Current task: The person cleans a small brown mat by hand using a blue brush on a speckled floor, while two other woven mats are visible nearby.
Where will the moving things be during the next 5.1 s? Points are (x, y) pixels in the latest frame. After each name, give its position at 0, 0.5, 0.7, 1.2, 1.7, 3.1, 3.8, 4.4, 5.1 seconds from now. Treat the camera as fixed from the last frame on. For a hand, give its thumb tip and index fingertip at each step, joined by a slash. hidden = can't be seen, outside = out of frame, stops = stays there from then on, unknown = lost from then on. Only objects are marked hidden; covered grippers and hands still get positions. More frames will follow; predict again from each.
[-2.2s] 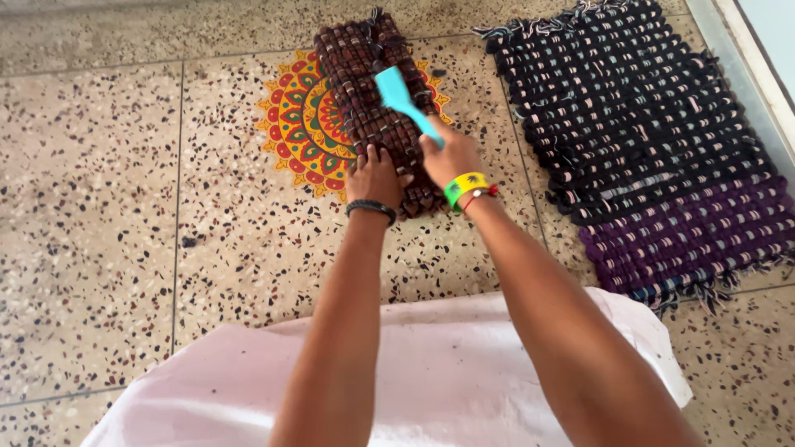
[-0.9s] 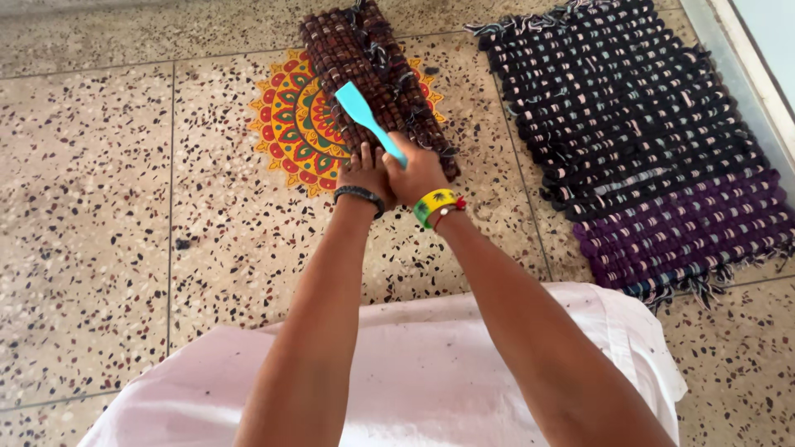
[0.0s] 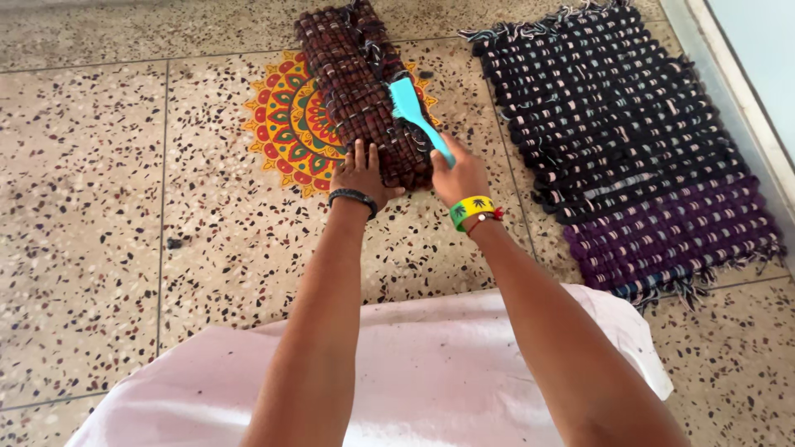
blue scrub brush: (419, 119) (415, 115) (416, 104) (439, 93) (389, 119) (315, 92) (283, 98) (296, 92) (342, 75)
brown woven mat: (364, 94) (363, 96) (365, 97) (363, 100) (343, 112) (368, 126) (368, 123) (373, 123) (374, 120)
left hand: (403, 192)/(370, 142) (399, 184)/(368, 144) (389, 173)/(372, 149) (358, 177)/(341, 171) (317, 200)/(317, 212) (361, 238)/(336, 179) (358, 240)/(333, 181) (359, 236)/(334, 178) (359, 231)/(336, 174)
right hand: (427, 153)/(432, 135) (434, 151)/(440, 137) (430, 143)/(443, 153) (431, 129)/(446, 141) (399, 166)/(414, 158) (318, 115)/(330, 127) (297, 117)/(310, 124) (313, 112)/(319, 118) (348, 96)/(357, 108)

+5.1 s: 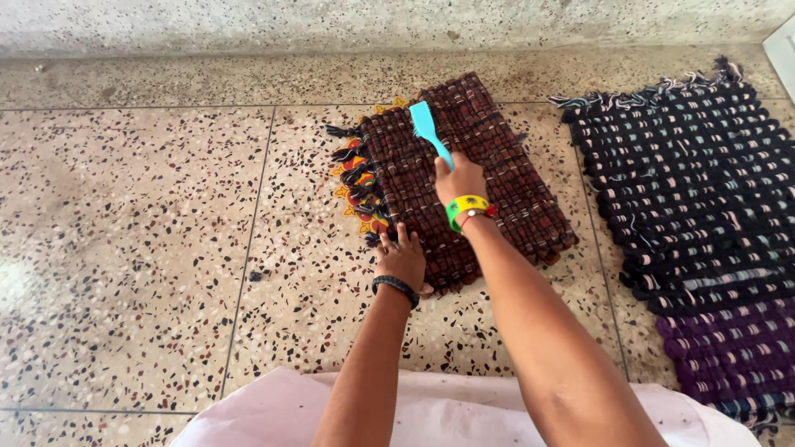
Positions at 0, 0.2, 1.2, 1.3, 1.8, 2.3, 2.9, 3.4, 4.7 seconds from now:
blue scrub brush: (432, 138) (383, 153) (396, 168) (403, 167) (426, 178) (435, 190) (461, 195) (462, 202) (453, 212)
right hand: (436, 157)/(441, 169) (394, 178)/(399, 187) (411, 190)/(422, 196) (419, 190)/(428, 196) (439, 200)/(448, 212) (451, 214)/(460, 223) (468, 220)/(475, 231) (472, 227)/(477, 237) (471, 242)/(477, 255)

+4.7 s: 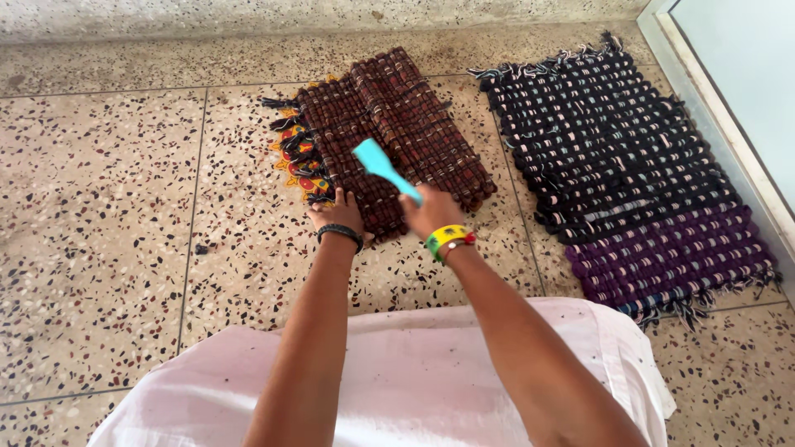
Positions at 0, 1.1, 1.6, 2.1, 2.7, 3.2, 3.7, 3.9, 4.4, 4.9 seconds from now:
blue scrub brush: (388, 173) (369, 170) (376, 181) (382, 192) (416, 189) (419, 189) (394, 196) (376, 170) (367, 160) (353, 168)
brown woven mat: (386, 144) (379, 130) (382, 128) (382, 126) (381, 128) (379, 129) (358, 147) (353, 151) (348, 157) (335, 164)
left hand: (370, 241)/(348, 190) (372, 231)/(344, 188) (370, 230)/(343, 187) (372, 230)/(344, 187) (373, 230)/(347, 201) (367, 229)/(346, 205) (336, 226)/(326, 224) (357, 230)/(331, 208) (346, 251)/(332, 207) (338, 234)/(323, 211)
right hand: (405, 198)/(412, 211) (386, 191)/(395, 200) (393, 202)/(403, 216) (399, 212)/(412, 228) (436, 206)/(452, 221) (439, 208)/(451, 221) (412, 215)/(427, 224) (389, 203)/(405, 211) (362, 221)/(393, 194) (360, 227)/(379, 201)

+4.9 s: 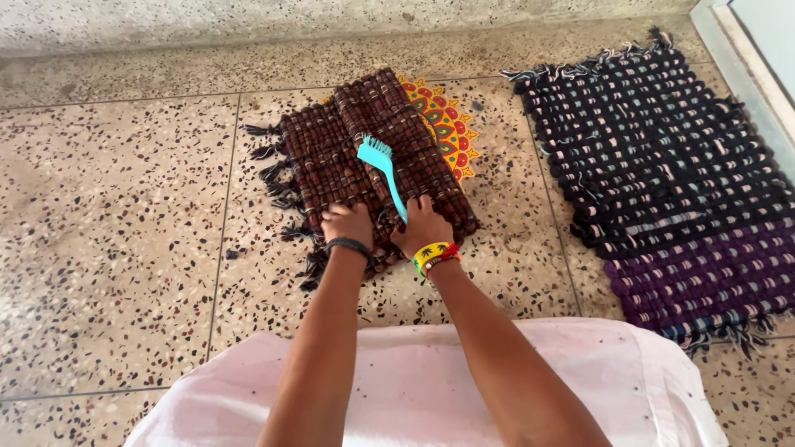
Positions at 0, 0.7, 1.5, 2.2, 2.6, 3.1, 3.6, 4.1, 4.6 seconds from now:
blue scrub brush: (389, 175) (433, 133) (489, 153) (489, 126) (398, 122) (400, 122) (409, 134) (394, 144) (393, 149)
brown woven mat: (370, 170) (366, 172) (370, 174) (388, 179) (396, 179) (393, 177) (391, 173) (378, 161) (372, 155)
left hand: (372, 240)/(357, 216) (374, 257)/(343, 201) (341, 266)/(315, 214) (404, 265)/(386, 203) (398, 269)/(383, 201) (399, 269)/(382, 199) (398, 258)/(380, 192) (393, 243)/(371, 183) (388, 238)/(366, 179)
right hand: (395, 234)/(414, 208) (443, 183)/(463, 182) (488, 196)/(498, 202) (485, 152)/(493, 165) (392, 141)/(398, 135) (400, 144)/(403, 139) (411, 156)/(413, 149) (399, 171)/(402, 162) (402, 174)/(405, 159)

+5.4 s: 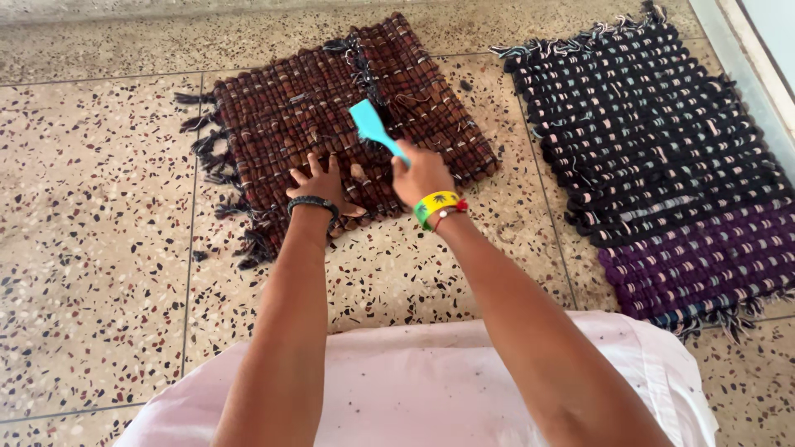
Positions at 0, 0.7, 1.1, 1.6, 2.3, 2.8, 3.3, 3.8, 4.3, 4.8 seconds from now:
blue scrub brush: (381, 135) (381, 143) (406, 145) (411, 161) (403, 200) (380, 145) (388, 144) (506, 127) (477, 71) (374, 92)
brown woven mat: (344, 130) (342, 119) (344, 119) (340, 119) (332, 123) (333, 140) (330, 146) (345, 158) (325, 160) (334, 161)
left hand: (364, 216)/(332, 156) (358, 195)/(331, 153) (370, 198)/(337, 156) (374, 202)/(333, 158) (369, 209)/(328, 165) (355, 234)/(327, 180) (372, 218)/(330, 173) (351, 243)/(310, 197) (370, 240)/(339, 172) (372, 246)/(343, 181)
right hand: (395, 158)/(397, 141) (390, 172)/(395, 153) (415, 173)/(417, 162) (424, 190)/(425, 179) (429, 221)/(434, 215) (398, 189)/(420, 170) (415, 179)/(431, 174) (513, 164)/(530, 168) (465, 124)/(478, 107) (392, 113)/(391, 102)

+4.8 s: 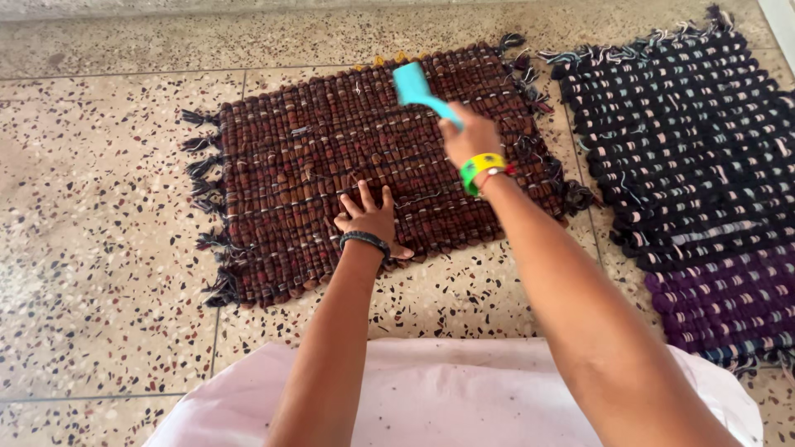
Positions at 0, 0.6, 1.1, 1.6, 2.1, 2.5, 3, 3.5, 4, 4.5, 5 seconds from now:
blue scrub brush: (426, 99) (399, 106) (373, 129) (473, 118) (519, 121) (448, 146) (414, 156) (496, 143) (455, 144) (382, 162) (407, 167)
brown woven mat: (379, 168) (379, 168) (378, 168) (378, 169) (373, 168) (374, 169) (379, 166) (379, 167) (347, 169) stops
left hand: (413, 257)/(387, 188) (414, 261)/(386, 187) (414, 260)/(387, 187) (414, 259)/(386, 185) (417, 256)/(387, 183) (415, 256)/(388, 182) (414, 256)/(387, 182) (415, 251)/(387, 178) (379, 252)/(353, 187) (404, 245)/(366, 185) (402, 242)/(369, 186)
right hand: (443, 122)/(442, 111) (423, 127)/(418, 122) (395, 153)/(395, 136) (467, 151)/(477, 135) (513, 151)/(525, 159) (466, 178)/(474, 191) (434, 192)/(450, 199) (497, 183)/(523, 177) (458, 186)/(484, 175) (392, 192)/(409, 207) (416, 198)/(424, 219)

